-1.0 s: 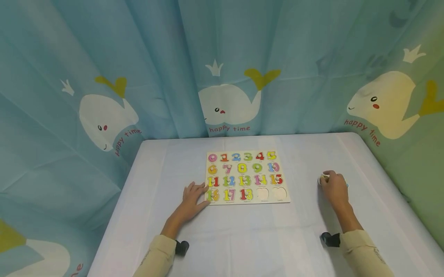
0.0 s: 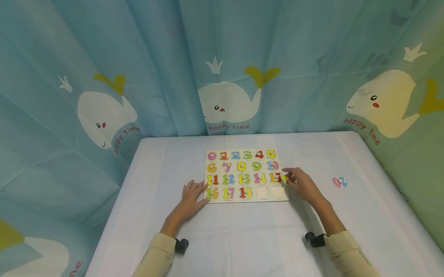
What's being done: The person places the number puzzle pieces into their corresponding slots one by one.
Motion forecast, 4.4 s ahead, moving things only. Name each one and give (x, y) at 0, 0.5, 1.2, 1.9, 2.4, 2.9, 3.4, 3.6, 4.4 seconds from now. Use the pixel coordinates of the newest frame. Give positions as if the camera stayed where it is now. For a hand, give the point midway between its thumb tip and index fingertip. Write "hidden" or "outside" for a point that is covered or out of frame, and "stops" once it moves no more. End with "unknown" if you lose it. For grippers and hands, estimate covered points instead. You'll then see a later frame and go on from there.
yellow and green number 19 puzzle piece: (286, 178) (272, 188) (262, 192) stops
blue and pink number 20 puzzle piece: (340, 182) (340, 182) (340, 182) (340, 182) (340, 182) (340, 179) (337, 180) (333, 177) (300, 171)
right hand: (286, 176) (270, 186) (259, 191) (258, 192) (313, 168) (339, 177) (340, 178) (335, 175) (300, 171)

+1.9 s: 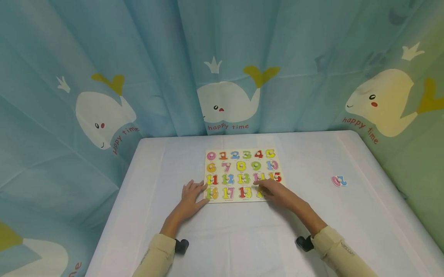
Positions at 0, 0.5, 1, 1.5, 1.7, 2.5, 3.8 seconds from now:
blue and pink number 20 puzzle piece: (339, 181) (339, 181) (339, 178) (336, 179) (332, 176) (299, 171) (277, 190)
right hand: (258, 192) (312, 167) (338, 176) (339, 178) (334, 174) (300, 170) (275, 188)

